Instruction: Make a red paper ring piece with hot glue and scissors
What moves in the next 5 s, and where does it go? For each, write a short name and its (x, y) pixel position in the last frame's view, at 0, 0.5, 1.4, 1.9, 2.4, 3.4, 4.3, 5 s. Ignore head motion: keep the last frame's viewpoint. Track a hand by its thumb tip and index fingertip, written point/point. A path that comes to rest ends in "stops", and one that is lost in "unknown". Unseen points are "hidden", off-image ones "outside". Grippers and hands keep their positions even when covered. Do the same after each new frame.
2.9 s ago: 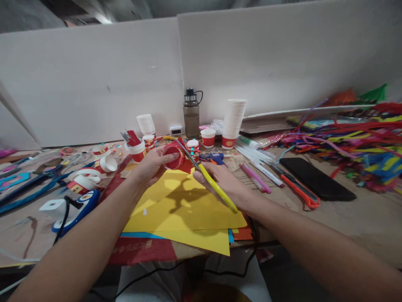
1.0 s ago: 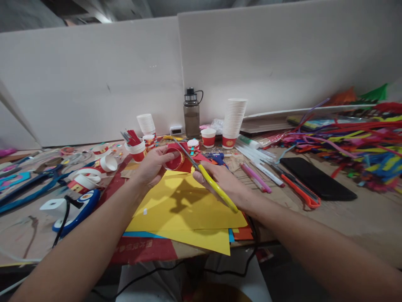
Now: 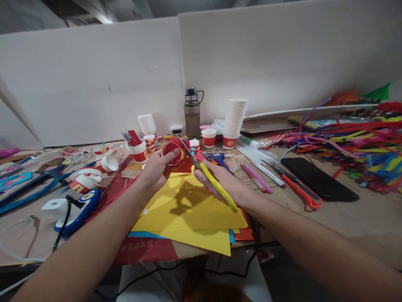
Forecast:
left hand: (180, 150)/(178, 147) (179, 148)/(176, 146) (183, 152)/(182, 146) (183, 153)/(182, 148) (180, 153)/(181, 149) (178, 150)/(177, 148) (182, 154)/(181, 152) (181, 156)/(180, 156)

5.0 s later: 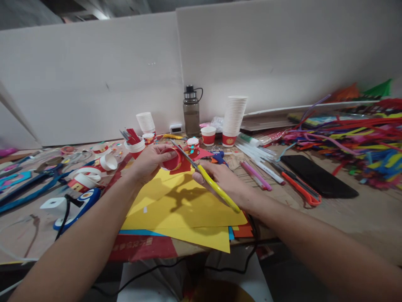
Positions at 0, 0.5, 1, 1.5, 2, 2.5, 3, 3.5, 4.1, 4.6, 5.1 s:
yellow-handled scissors: (203, 172) (205, 170) (205, 170) (204, 171) (205, 171) (204, 172) (205, 172) (205, 172) (213, 158) (208, 160) (206, 167)
red paper ring piece: (171, 159) (173, 154) (175, 157) (173, 157) (175, 159) (175, 160) (175, 159) (174, 158) (176, 160) (189, 166) (176, 155)
red paper sheet: (185, 165) (186, 163) (187, 163) (187, 164) (191, 162) (193, 161) (196, 159) (198, 159) (198, 175) stops
left hand: (180, 154)/(179, 154) (180, 148)/(179, 145) (183, 151)/(182, 149) (181, 153)/(180, 153) (182, 153)/(183, 150) (181, 154)/(182, 152) (181, 155)/(181, 154) (180, 151)/(177, 150) (182, 154)/(178, 149) (195, 166)/(191, 158) (181, 153)/(179, 148)
right hand: (192, 175)/(201, 180) (193, 174)/(203, 177) (192, 174)/(202, 177) (192, 175)/(202, 179) (192, 177)/(203, 179) (192, 178)/(202, 180) (193, 176)/(205, 180) (191, 174)/(202, 181) (202, 161)/(203, 167) (191, 178)/(197, 164) (192, 173)/(196, 168)

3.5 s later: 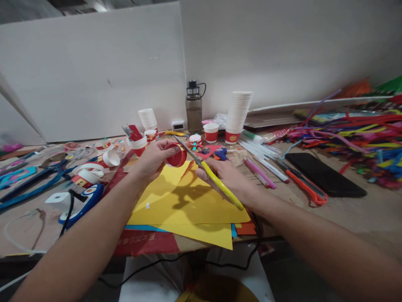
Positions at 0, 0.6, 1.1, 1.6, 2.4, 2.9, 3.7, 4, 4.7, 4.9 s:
yellow-handled scissors: (208, 169) (217, 155) (212, 157) (210, 164) (208, 166) stops
red paper ring piece: (177, 155) (179, 157) (192, 163) (178, 152) (176, 152) stops
red paper sheet: (201, 156) (202, 171) stops
left hand: (182, 148)/(179, 147) (185, 151)/(181, 145) (198, 163)/(194, 155) (184, 150)/(182, 144) (184, 150)/(183, 145) (184, 150)/(184, 144) (185, 150)/(184, 145) (187, 151)/(185, 147) (186, 153)/(184, 150) (186, 154)/(184, 151)
right hand: (194, 171)/(205, 178) (205, 157)/(206, 164) (194, 175)/(200, 161) (195, 170)/(199, 165) (195, 173)/(201, 171) (195, 173)/(199, 172) (197, 172)/(203, 171) (196, 172)/(203, 173) (196, 174)/(200, 173) (196, 173)/(197, 173)

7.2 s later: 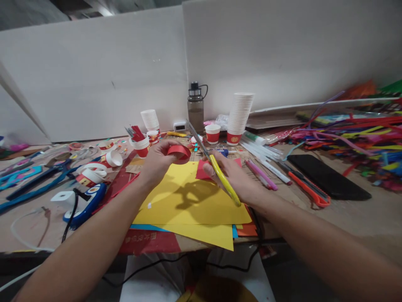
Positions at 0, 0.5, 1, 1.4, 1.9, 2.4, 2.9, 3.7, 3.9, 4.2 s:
right hand: (202, 168)/(206, 167) (200, 171)/(206, 172) (202, 168)/(210, 169) (199, 174)/(204, 175) (199, 174)/(207, 177) (199, 174)/(211, 178) (200, 172)/(208, 175) stops

